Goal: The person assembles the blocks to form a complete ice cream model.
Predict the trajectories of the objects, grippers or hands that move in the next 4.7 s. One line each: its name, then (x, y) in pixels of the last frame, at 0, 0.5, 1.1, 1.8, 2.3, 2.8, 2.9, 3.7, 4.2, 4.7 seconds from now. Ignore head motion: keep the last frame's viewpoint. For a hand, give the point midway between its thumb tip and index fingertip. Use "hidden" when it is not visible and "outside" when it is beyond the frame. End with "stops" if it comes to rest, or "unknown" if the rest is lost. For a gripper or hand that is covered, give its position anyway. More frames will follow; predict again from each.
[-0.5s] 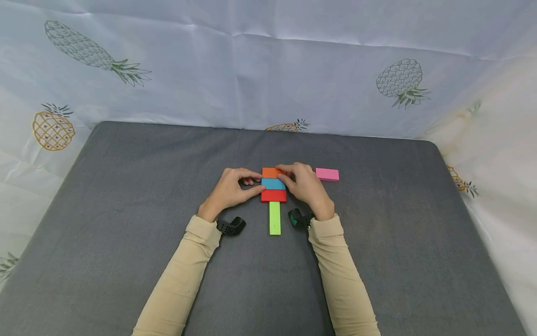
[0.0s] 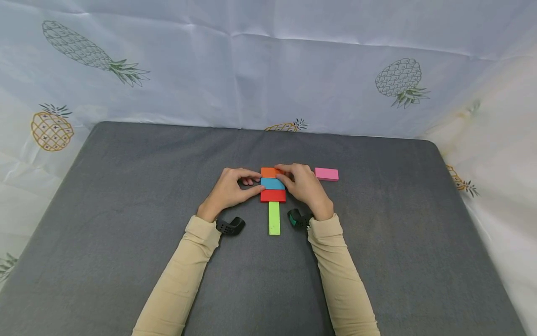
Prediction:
pink rectangular block: (326, 175) (326, 175) (326, 175) (326, 175) (326, 175) (326, 175) (326, 175) (326, 172) (320, 167) (307, 163)
right hand: (274, 172) (274, 172) (278, 169) (318, 160) (332, 164) (334, 173) (334, 174) (328, 174) (322, 168) (310, 163)

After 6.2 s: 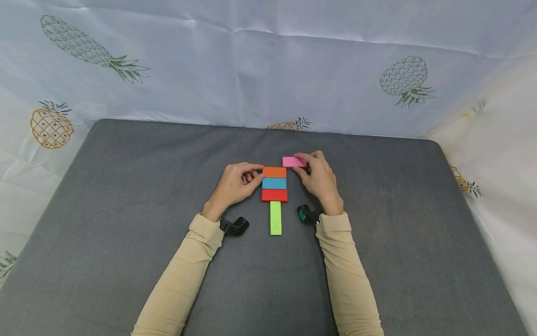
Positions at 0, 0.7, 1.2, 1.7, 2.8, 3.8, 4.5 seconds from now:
pink rectangular block: (294, 162) (288, 162) (288, 163) (288, 163) (278, 161) stops

